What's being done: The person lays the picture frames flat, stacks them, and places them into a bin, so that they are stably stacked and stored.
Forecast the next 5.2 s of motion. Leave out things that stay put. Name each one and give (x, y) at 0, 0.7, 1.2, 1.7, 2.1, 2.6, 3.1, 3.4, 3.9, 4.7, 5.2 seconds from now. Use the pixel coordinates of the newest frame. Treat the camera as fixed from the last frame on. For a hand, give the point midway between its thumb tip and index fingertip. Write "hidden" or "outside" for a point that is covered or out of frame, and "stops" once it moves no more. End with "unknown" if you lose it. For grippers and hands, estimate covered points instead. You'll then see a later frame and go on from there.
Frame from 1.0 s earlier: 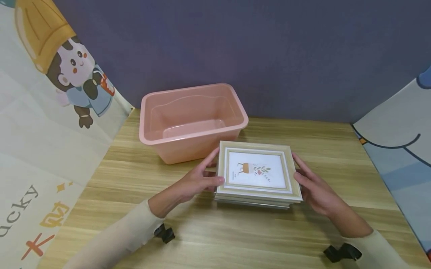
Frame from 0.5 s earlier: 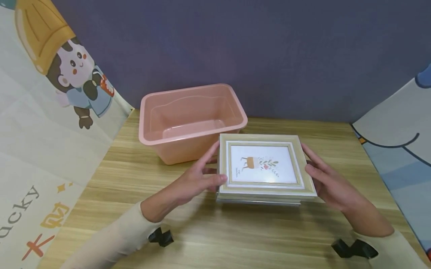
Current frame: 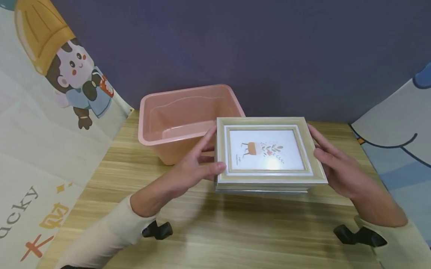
stack of picture frames: (267, 153) (254, 129) (235, 107) (213, 97) (201, 95) (192, 100) (192, 106) (194, 108) (194, 110) (194, 113) (199, 128)
left hand: (224, 143) (206, 116) (188, 93) (173, 83) (165, 82) (159, 90) (161, 97) (164, 100) (166, 102) (171, 106) (167, 104)
right hand: (316, 137) (302, 106) (279, 82) (252, 70) (238, 69) (223, 76) (220, 84) (220, 86) (221, 90) (221, 94) (216, 93)

